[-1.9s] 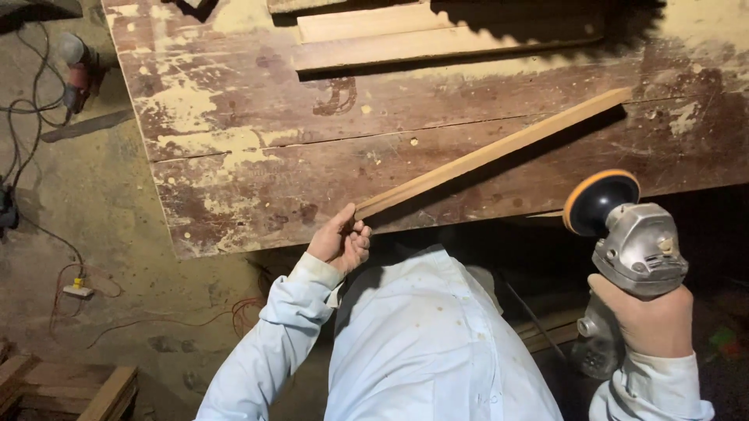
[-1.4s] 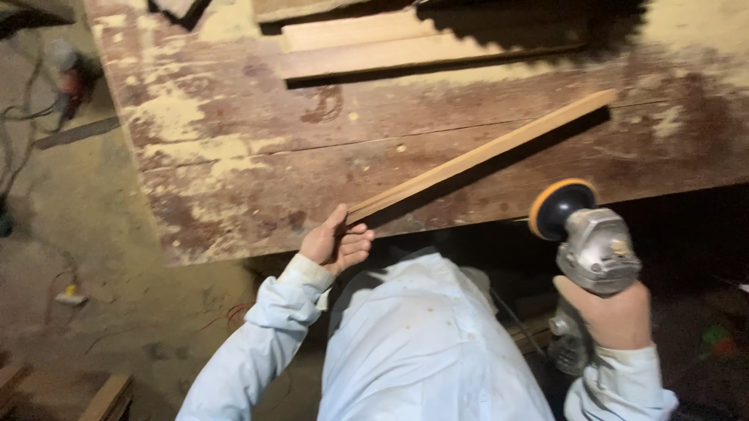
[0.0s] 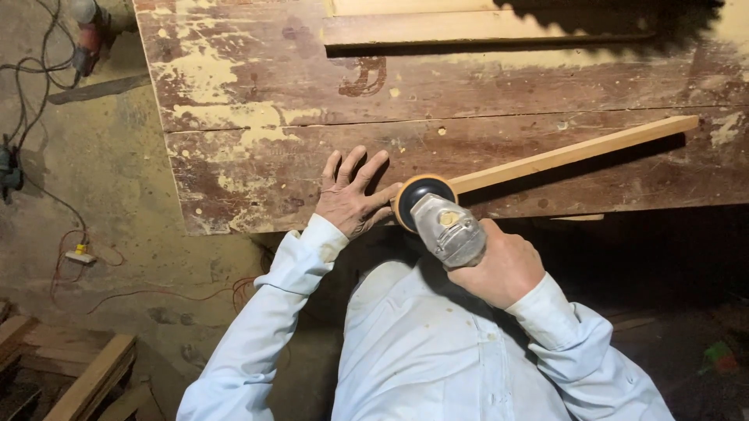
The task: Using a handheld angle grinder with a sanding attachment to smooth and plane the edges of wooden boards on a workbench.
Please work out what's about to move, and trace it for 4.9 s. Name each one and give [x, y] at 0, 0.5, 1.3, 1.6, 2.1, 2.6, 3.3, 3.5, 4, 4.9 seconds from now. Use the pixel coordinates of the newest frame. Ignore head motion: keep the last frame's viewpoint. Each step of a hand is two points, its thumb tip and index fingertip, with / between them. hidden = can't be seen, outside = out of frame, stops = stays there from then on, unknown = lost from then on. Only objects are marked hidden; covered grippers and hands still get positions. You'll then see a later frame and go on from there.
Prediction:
silver angle grinder with orange sanding disc: [449, 232] [466, 224] [611, 192] [658, 183] [735, 179] [744, 173] [551, 204] [663, 185] [697, 215] [693, 221]
narrow light wooden strip: [541, 163] [539, 161] [534, 162] [538, 161] [540, 162] [541, 162] [550, 158] [539, 161] [531, 144] [530, 141]
left hand: [393, 209]/[400, 186] [393, 207]/[401, 187] [392, 206]/[405, 184] [392, 204]/[407, 183] [393, 204]/[409, 182] [395, 205]/[409, 183] [391, 205]/[407, 183] [392, 204]/[406, 183] [387, 194]/[371, 194] [390, 194]/[401, 232]
right hand: [447, 270]/[476, 247] [463, 264]/[494, 243] [577, 220]/[606, 204] [619, 212]/[645, 200] [694, 198]/[705, 196] [697, 196]/[712, 191] [545, 244]/[567, 223] [629, 220]/[646, 214] [659, 240]/[672, 247] [645, 250]/[674, 230]

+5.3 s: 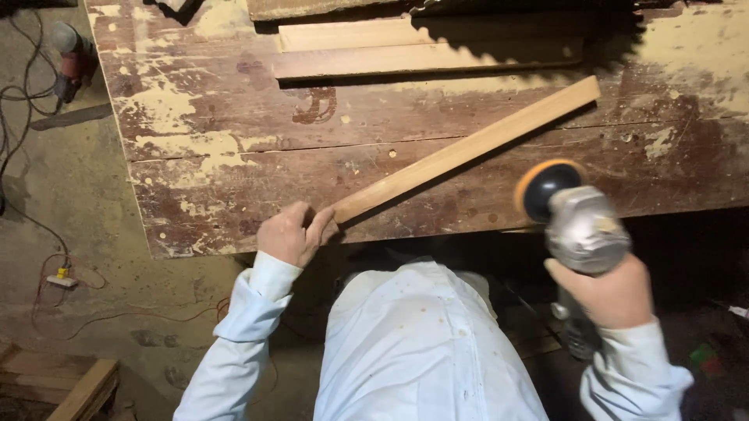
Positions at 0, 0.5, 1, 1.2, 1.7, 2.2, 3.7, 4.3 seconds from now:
silver angle grinder with orange sanding disc: [583, 236] [427, 202] [610, 128] [630, 127] [479, 173] [408, 217] [440, 169] [415, 195]
narrow light wooden strip: [466, 150] [465, 152] [463, 154] [464, 153] [486, 138] [425, 168] stops
left hand: [333, 214]/[312, 226] [348, 223]/[337, 201] [350, 222]/[339, 201] [350, 222]/[340, 200] [348, 220]/[337, 200] [316, 226]/[302, 197] [327, 216]/[319, 200] [305, 226]/[296, 205]
right hand: [551, 265]/[571, 258] [431, 242]/[455, 213] [576, 161]/[601, 149] [591, 156]/[616, 146] [460, 213]/[488, 189] [411, 258]/[437, 230] [422, 212]/[452, 187] [409, 237]/[436, 210]

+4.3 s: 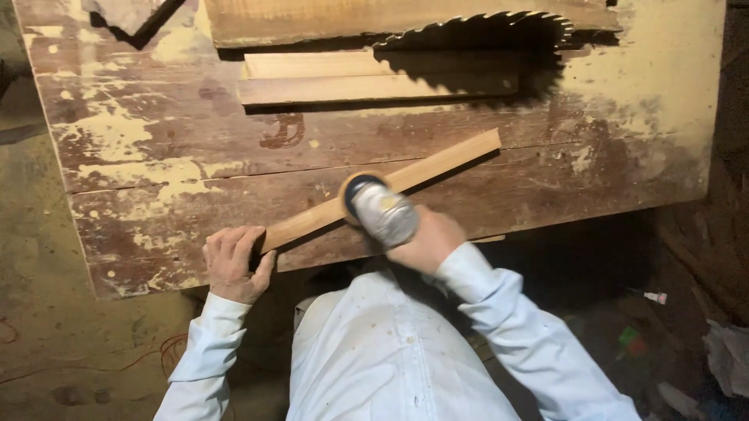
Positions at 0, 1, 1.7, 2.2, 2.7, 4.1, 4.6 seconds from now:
silver angle grinder with orange sanding disc: [384, 214] [381, 205] [455, 184] [402, 202] [379, 217] [299, 267] [335, 245]
narrow light wooden strip: [389, 184] [378, 187] [362, 201] [380, 190] [350, 187] stops
left hand: [272, 251]/[264, 230] [257, 258]/[246, 231] [257, 260]/[248, 231] [260, 262]/[261, 232] [249, 275]/[259, 232] stops
right hand: [381, 255]/[404, 227] [370, 249]/[398, 216] [439, 220]/[458, 197] [389, 248]/[416, 217] [355, 261]/[388, 232] [283, 310]/[325, 280] [312, 285]/[353, 257]

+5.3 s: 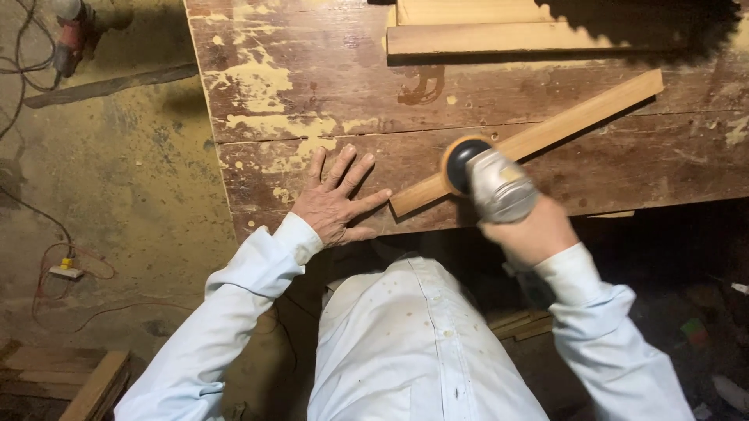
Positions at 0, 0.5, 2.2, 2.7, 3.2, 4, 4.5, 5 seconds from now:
silver angle grinder with orange sanding disc: [500, 188] [462, 213] hidden hidden hidden [737, 354] [727, 331] outside
narrow light wooden strip: [529, 141] [530, 144] outside outside outside stops
wide rough-edged wooden plank: outside outside outside outside outside outside [614, 115] [528, 166]
left hand: [376, 235]/[391, 193] [381, 233]/[392, 191] [392, 12]/outside outside [467, 54]/outside outside [468, 171]/[467, 156] [409, 204]/[404, 204]
right hand: [475, 233]/[502, 210] [452, 253]/[481, 230] unknown

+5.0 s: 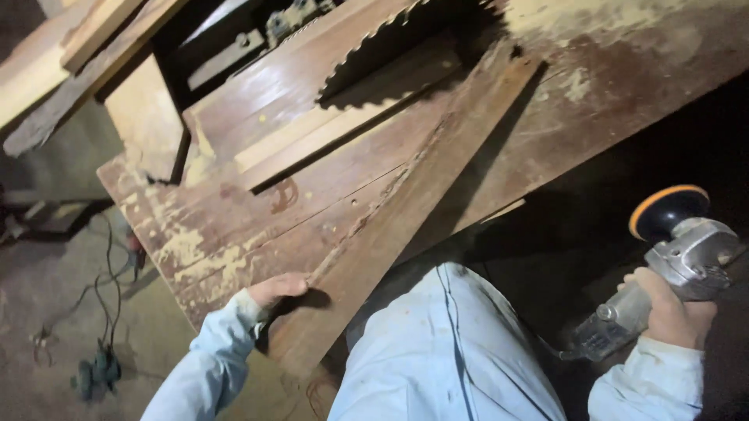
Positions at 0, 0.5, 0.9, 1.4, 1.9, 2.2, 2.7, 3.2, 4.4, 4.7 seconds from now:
silver angle grinder with orange sanding disc: [676, 269] [678, 268] [594, 237] [317, 265] [468, 174] [564, 134] [423, 187] [330, 240] [515, 148] [404, 206]
wide rough-edged wooden plank: [404, 210] [411, 183] [415, 190] [414, 192] [412, 202] [413, 203] [406, 202] [402, 202] [412, 197] [400, 203]
left hand: [307, 287]/[320, 284] [313, 284]/[308, 242] [295, 275]/[289, 268] [258, 267]/[246, 259] [261, 268]/[253, 259] [260, 270]/[254, 260] [260, 269]/[254, 260] [264, 267]/[251, 257] [262, 266]/[253, 258] [256, 273]/[248, 260]
right hand: [637, 271]/[650, 274] [633, 275]/[642, 279] [563, 261]/[578, 263] [329, 301]/[350, 266] [446, 212]/[476, 194] [529, 161]/[563, 147] [407, 225]/[435, 201] [324, 274]/[356, 241] [493, 179]/[514, 169] [386, 244]/[419, 219]

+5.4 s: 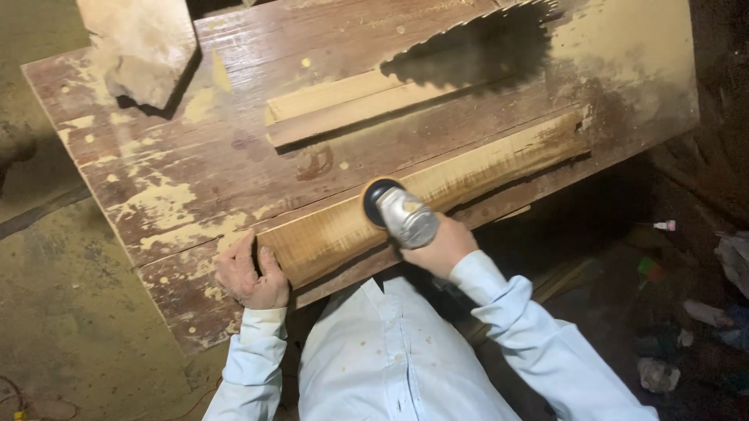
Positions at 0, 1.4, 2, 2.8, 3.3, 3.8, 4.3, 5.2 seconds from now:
silver angle grinder with orange sanding disc: [406, 218] [457, 206] [452, 221] [462, 183] [330, 240] [483, 193] [604, 158] [400, 208]
wide rough-edged wooden plank: [427, 194] [429, 191] [429, 196] [429, 193] [421, 201] [434, 197] [453, 188] [407, 213]
left hand: [265, 247]/[253, 233] [262, 247]/[255, 236] [261, 249]/[255, 236] [256, 250]/[250, 237] [247, 287]/[238, 275] [300, 268]/[284, 261] [305, 259]/[288, 249] [280, 300]/[267, 289]
right hand: [396, 256]/[420, 230] [437, 240]/[460, 220] [436, 255]/[458, 238] [445, 217]/[465, 197] [335, 284]/[356, 246] [468, 224]/[479, 213] [583, 175]/[591, 175] [387, 252]/[409, 219]

